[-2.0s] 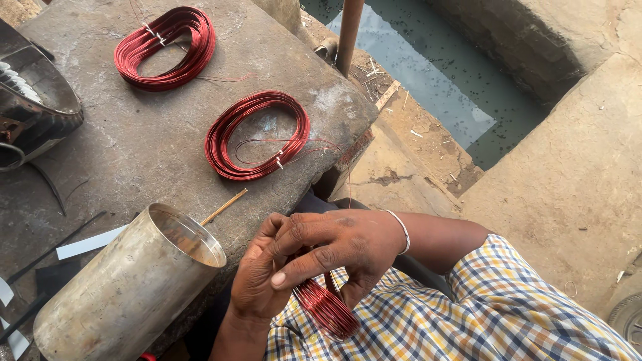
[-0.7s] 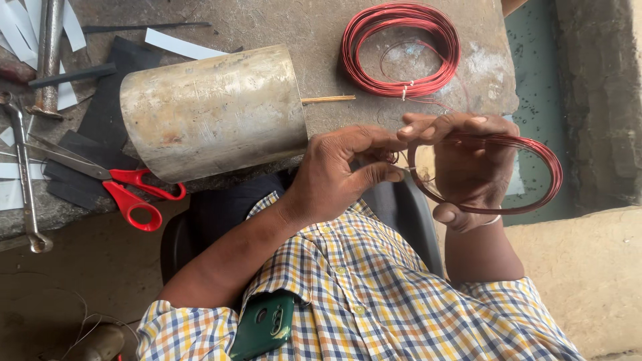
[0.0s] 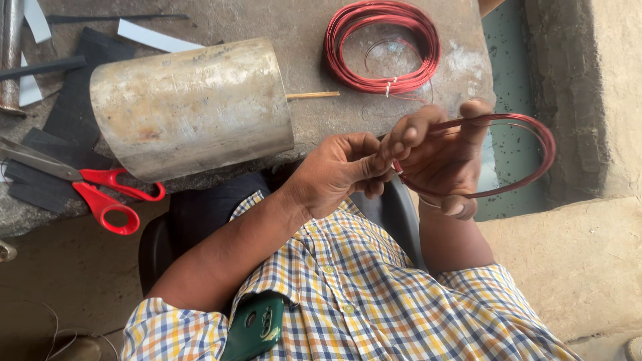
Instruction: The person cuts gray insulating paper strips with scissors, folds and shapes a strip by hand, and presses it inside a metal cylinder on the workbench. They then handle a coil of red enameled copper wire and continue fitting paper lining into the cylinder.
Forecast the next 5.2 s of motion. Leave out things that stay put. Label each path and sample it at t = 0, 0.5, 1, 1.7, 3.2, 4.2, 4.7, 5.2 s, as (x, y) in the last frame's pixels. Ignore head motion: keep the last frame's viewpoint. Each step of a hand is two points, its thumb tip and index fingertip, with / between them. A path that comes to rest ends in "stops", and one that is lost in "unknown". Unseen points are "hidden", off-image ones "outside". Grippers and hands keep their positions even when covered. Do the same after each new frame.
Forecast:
red copper wire coil: (473, 156) hidden hidden hidden hidden (319, 154) (314, 119) (306, 149)
left hand: (380, 158)/(387, 161) (461, 180)/(471, 125) (402, 114)/(420, 85) (398, 137)/(412, 126) (388, 86)/(378, 70) (392, 201)/(376, 139) (319, 105)/(375, 78) (186, 131)/(302, 56)
right hand: (447, 214)/(474, 103) (413, 130)/(382, 101) (357, 138)/(374, 126) (356, 155)/(374, 122) (353, 110)/(358, 79) (338, 195)/(333, 182) (342, 169)/(339, 132) (340, 187)/(346, 167)

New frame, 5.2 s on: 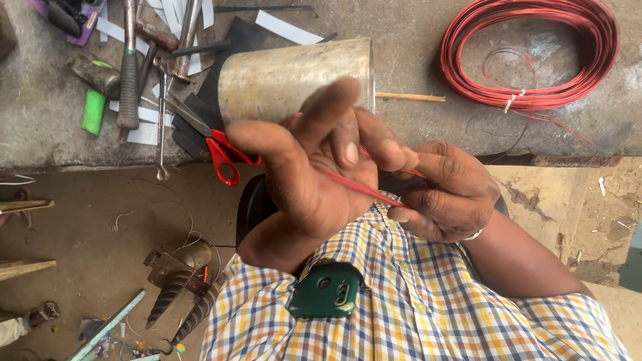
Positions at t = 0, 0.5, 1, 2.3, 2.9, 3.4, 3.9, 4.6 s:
red copper wire coil: (351, 175) (358, 174) (400, 96) (364, 78) (366, 81) hidden hidden hidden
metal cylinder: (293, 85) (293, 85) (293, 85) (284, 112) (285, 117) (286, 120) (286, 116) (289, 107)
left hand: (241, 142)/(347, 93) (352, 232)/(427, 138) (413, 155)/(460, 92) (223, 105)/(249, 102) (229, 122)/(253, 120) (232, 128)/(256, 126) (232, 129)/(255, 127) (245, 126)/(263, 122)
right hand: (386, 218)/(404, 197) (400, 205)/(395, 182) (422, 163)/(413, 146) (355, 117)/(349, 95) (361, 124)/(354, 114) (368, 133)/(362, 123) (361, 127)/(357, 116) (376, 128)/(360, 114)

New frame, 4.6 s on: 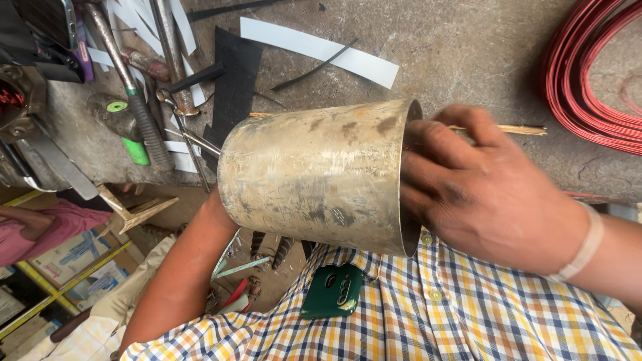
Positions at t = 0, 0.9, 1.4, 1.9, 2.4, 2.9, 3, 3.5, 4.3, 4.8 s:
metal cylinder: (319, 175) (333, 170) (333, 186) stops
red-handled scissors: (204, 144) (204, 144) (204, 144) (233, 178) (299, 234) (292, 197) (283, 195) (284, 188) (256, 179) (254, 171)
gray insulating paper sheet: (221, 169) (221, 169) (221, 169) (221, 169) (199, 184) (179, 165) (186, 162) (190, 163) (211, 156) (222, 148)
left hand: (280, 161)/(299, 137) (292, 197)/(266, 147) (174, 197)/(149, 183) (237, 173)/(191, 158) (209, 190)/(162, 199) (195, 193)/(152, 179) (200, 190)/(153, 176) (187, 186)/(141, 176) (200, 191)/(158, 171) (200, 183)/(164, 159)
right hand: (432, 204)/(411, 179) (432, 184)/(399, 160) (450, 273)/(428, 240) (253, 217)/(222, 189) (308, 289)/(302, 246) (297, 253)/(302, 215) (288, 250)/(293, 215) (285, 240)/(292, 216) (250, 243)/(263, 215) (246, 230)/(264, 214)

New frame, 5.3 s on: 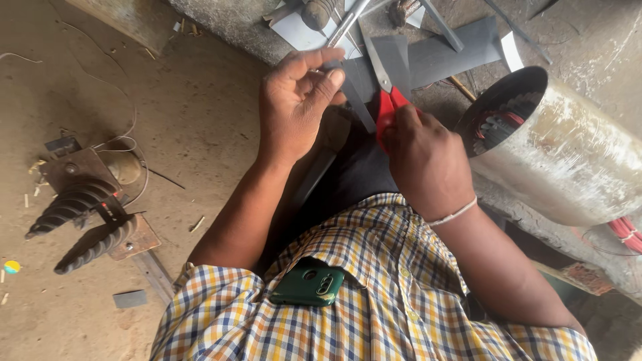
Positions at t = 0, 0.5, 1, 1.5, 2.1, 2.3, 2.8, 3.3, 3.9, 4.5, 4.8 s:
red copper wire coil: (494, 120) (494, 120) (494, 120) (494, 120) (494, 120) (494, 120) (494, 120) (494, 120) (494, 120) (499, 153) (501, 164)
metal cylinder: (554, 145) (554, 145) (554, 145) (554, 145) (554, 145) (554, 145) (554, 145) (554, 145) (554, 145) (479, 143) (468, 147)
red-handled scissors: (387, 92) (377, 102) stops
narrow gray paper strip: (353, 98) (423, 188) (470, 221) (468, 221) (456, 218) (454, 219) (472, 227) (470, 230) (573, 248) hidden hidden
left hand: (336, 75)/(336, 57) (407, 194)/(411, 172) (462, 223)/(464, 215) (466, 234)/(474, 215) (467, 234)/(471, 220) (472, 237)/(473, 225) (484, 247)/(488, 232) (488, 249)/(489, 239) (545, 243)/(544, 234) (409, 111)/(402, 98) (395, 116)/(384, 96)
right hand: (385, 128)/(398, 121) (418, 208)/(434, 179) (462, 228)/(483, 218) (474, 236)/(498, 220) (469, 234)/(492, 221) (476, 232)/(492, 227) (487, 249)/(513, 238) (490, 252)/(504, 248) (570, 256)/(589, 246) (530, 195)/(538, 172) (528, 194)/(525, 174)

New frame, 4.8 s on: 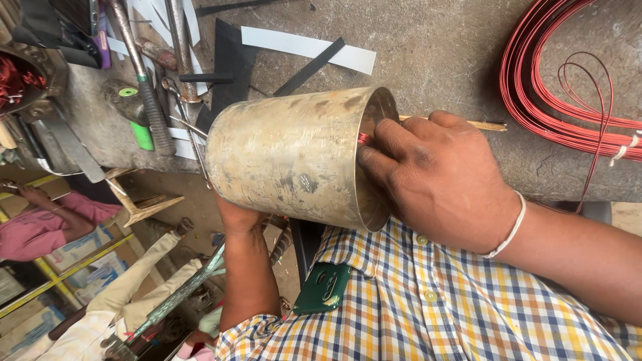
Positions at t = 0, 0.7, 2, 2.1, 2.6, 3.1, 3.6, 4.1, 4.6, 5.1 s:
metal cylinder: (301, 156) (302, 159) (306, 166) (308, 169) (316, 165) (313, 158) (297, 150) (299, 154) (301, 144) (299, 129)
left hand: (244, 162)/(241, 139) (251, 168)/(248, 140) (254, 174)/(248, 148) (257, 173)/(250, 146) (254, 170)/(249, 138) (255, 154)/(256, 131) (272, 173)/(237, 130) unknown
right hand: (389, 178)/(370, 154) (382, 179)/(366, 157) (393, 183)/(375, 160) (401, 187)/(385, 166) (404, 179)/(376, 159) (391, 178)/(365, 158) (360, 158)/(367, 131) (386, 171)/(364, 99) (385, 162)/(355, 95) (370, 138)/(371, 123)

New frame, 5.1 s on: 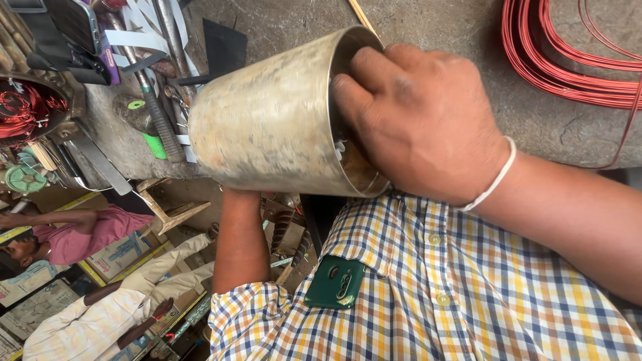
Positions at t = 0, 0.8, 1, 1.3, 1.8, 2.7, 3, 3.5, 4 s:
right hand: (366, 117)/(365, 101) (352, 110)/(342, 85) (346, 107)/(333, 76) (358, 101)/(343, 78) (354, 99)/(335, 69) (358, 108)/(340, 73) (360, 102)/(331, 69) (381, 101)/(353, 70) (375, 97)/(337, 67)

